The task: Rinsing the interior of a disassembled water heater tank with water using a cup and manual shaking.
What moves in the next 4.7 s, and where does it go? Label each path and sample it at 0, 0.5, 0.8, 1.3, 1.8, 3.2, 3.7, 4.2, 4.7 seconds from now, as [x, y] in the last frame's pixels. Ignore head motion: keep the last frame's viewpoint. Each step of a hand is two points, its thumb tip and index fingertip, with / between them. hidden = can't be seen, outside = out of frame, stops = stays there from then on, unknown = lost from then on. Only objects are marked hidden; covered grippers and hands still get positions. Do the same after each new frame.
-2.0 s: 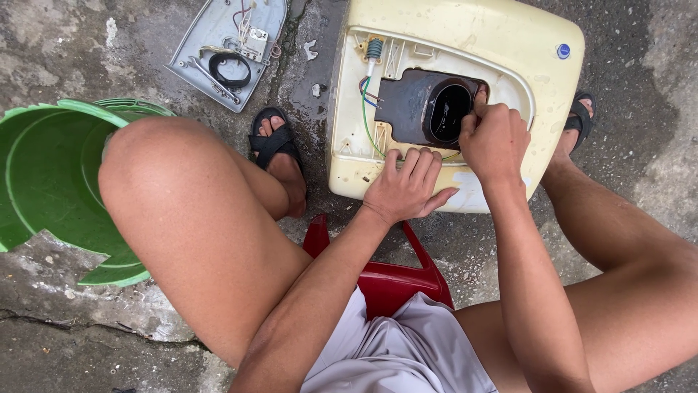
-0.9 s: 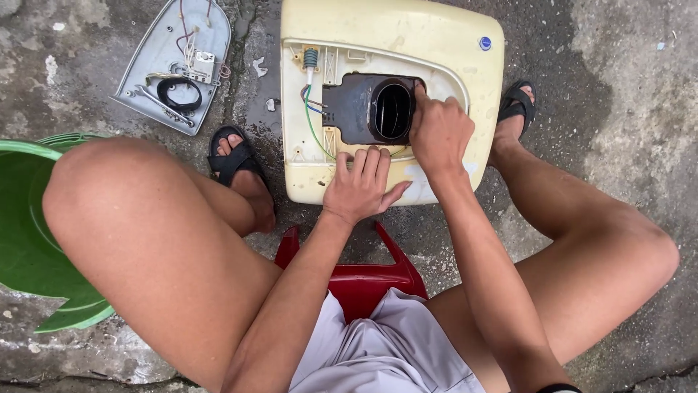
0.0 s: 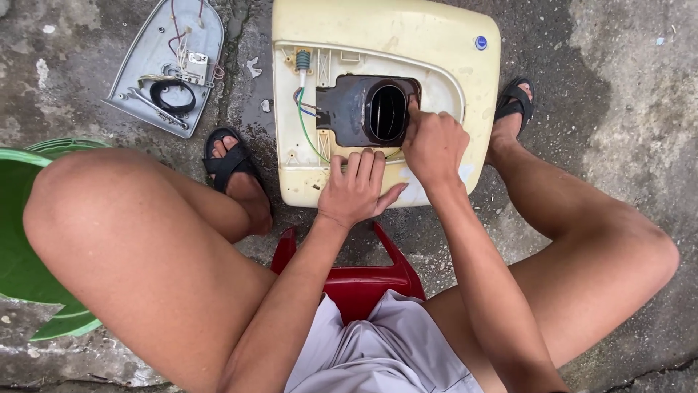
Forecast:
small reddish-brown piece of sandpaper: [412, 99] [409, 87] [410, 78] [409, 91] [411, 107] [406, 100] [406, 88] [405, 94] [399, 103]
left hand: [402, 184]/[374, 155] [401, 185]/[373, 156] [404, 183]/[373, 155] [400, 187]/[372, 159] [393, 179]/[370, 180] [389, 174]/[373, 183] stops
right hand: [412, 120]/[404, 98] [413, 127]/[404, 99] [418, 122]/[406, 94] [409, 120]/[405, 95] [411, 124]/[402, 104] [416, 126]/[408, 105] [417, 119]/[406, 101] [417, 119]/[405, 106] [414, 127]/[401, 113]

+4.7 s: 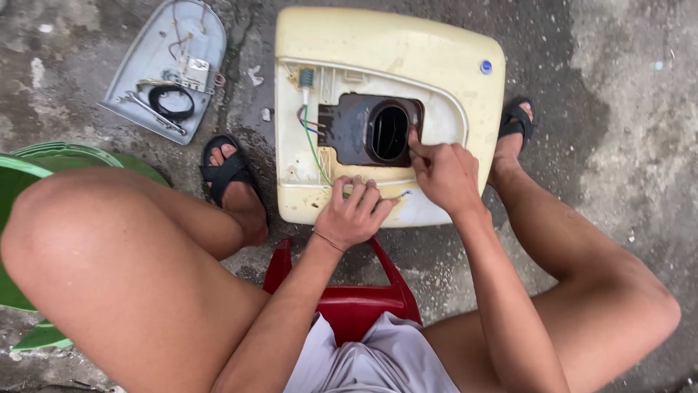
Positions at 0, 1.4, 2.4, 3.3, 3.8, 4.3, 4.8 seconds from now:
small reddish-brown piece of sandpaper: [412, 131] [421, 140] [422, 153] [427, 142] [425, 130] [424, 160] [422, 169]
right hand: [426, 156]/[414, 141] [426, 131]/[431, 131] [425, 145]/[429, 146] [439, 136]/[442, 139] [430, 123]/[427, 130] [424, 152]/[424, 155] [424, 161]/[419, 162]

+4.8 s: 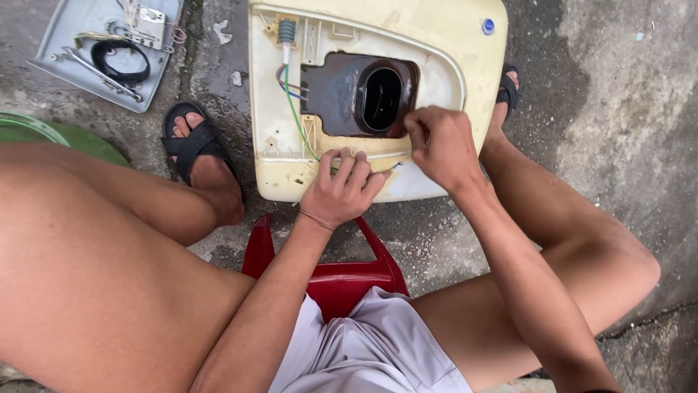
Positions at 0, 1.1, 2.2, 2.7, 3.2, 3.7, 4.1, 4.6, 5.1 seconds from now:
small reddish-brown piece of sandpaper: [405, 129] [386, 122] [398, 138] [391, 129] [380, 129] [319, 83] [333, 56] [357, 71] [405, 104]
left hand: [382, 160]/[363, 175] [387, 176]/[366, 185] [388, 183]/[366, 191] [385, 175]/[364, 187] [385, 174]/[364, 188] [376, 170]/[362, 181] stops
right hand: [406, 120]/[401, 122] [404, 128]/[397, 118] [397, 131]/[392, 127] [408, 135]/[403, 131] [401, 123]/[392, 120] [340, 86]/[341, 76] [341, 76]/[341, 72] [378, 78]/[374, 71] [416, 114]/[410, 105]

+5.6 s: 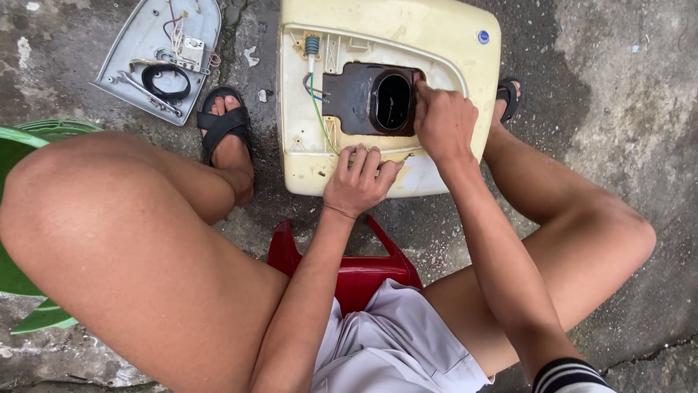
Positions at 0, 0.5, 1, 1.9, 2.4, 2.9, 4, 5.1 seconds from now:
small reddish-brown piece of sandpaper: [418, 79] [419, 92] [416, 67] [417, 78] [418, 87] [422, 100] [417, 97] [430, 97]
left hand: [392, 161]/[378, 174] [391, 160]/[377, 172] [404, 161]/[382, 168] [400, 158]/[381, 167] [398, 155]/[381, 166] [388, 157]/[376, 172] [376, 149]/[378, 170] [402, 156]/[385, 164]
right hand: [425, 102]/[416, 87] [420, 107]/[415, 95] [429, 93]/[419, 76] [428, 93]/[418, 75] [427, 105]/[417, 89] [429, 101]/[421, 93] [427, 107]/[423, 109] [419, 109]/[431, 97]

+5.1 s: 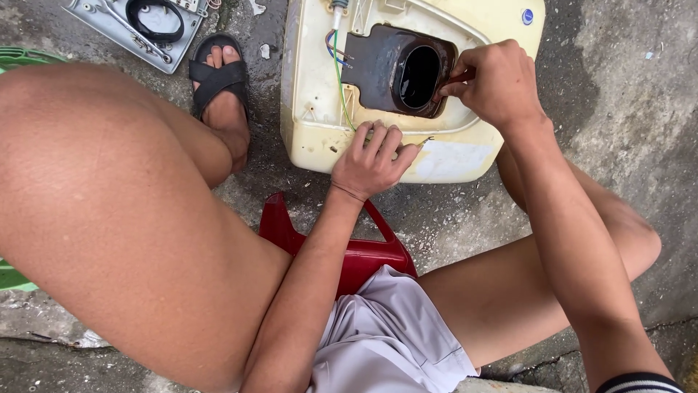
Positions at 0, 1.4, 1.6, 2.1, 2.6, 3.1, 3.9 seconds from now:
small reddish-brown piece of sandpaper: [455, 80] [436, 99] [442, 83] [451, 78] [440, 97] [449, 77] [442, 95]
right hand: [441, 91]/[456, 79] [440, 96]/[439, 91] [444, 90]/[443, 83] [447, 86]/[447, 76] [438, 97]/[441, 87] [441, 84]/[443, 80] [443, 92]/[445, 84]

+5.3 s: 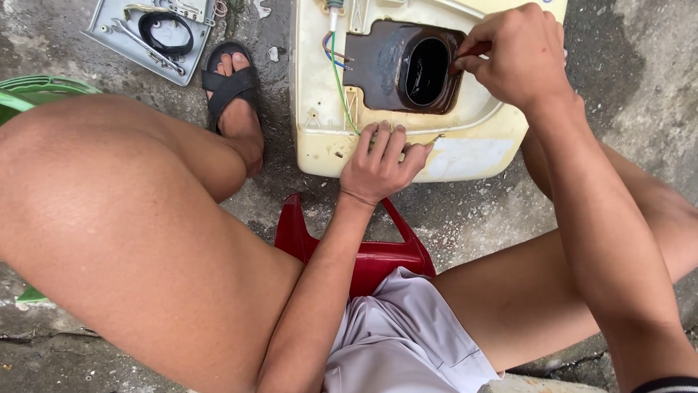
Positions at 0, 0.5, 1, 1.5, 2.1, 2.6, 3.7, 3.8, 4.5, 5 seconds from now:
small reddish-brown piece of sandpaper: [462, 60] [456, 75] [468, 68] [461, 78] [463, 87] [465, 73] [462, 82] [469, 82] [458, 87] [457, 70]
right hand: [460, 65]/[463, 55] [457, 84]/[458, 79] [449, 83]/[462, 72] [453, 81]/[456, 72] [449, 86]/[453, 77] [448, 78]/[452, 72] [454, 97]/[458, 88] [453, 90]/[455, 82] stops

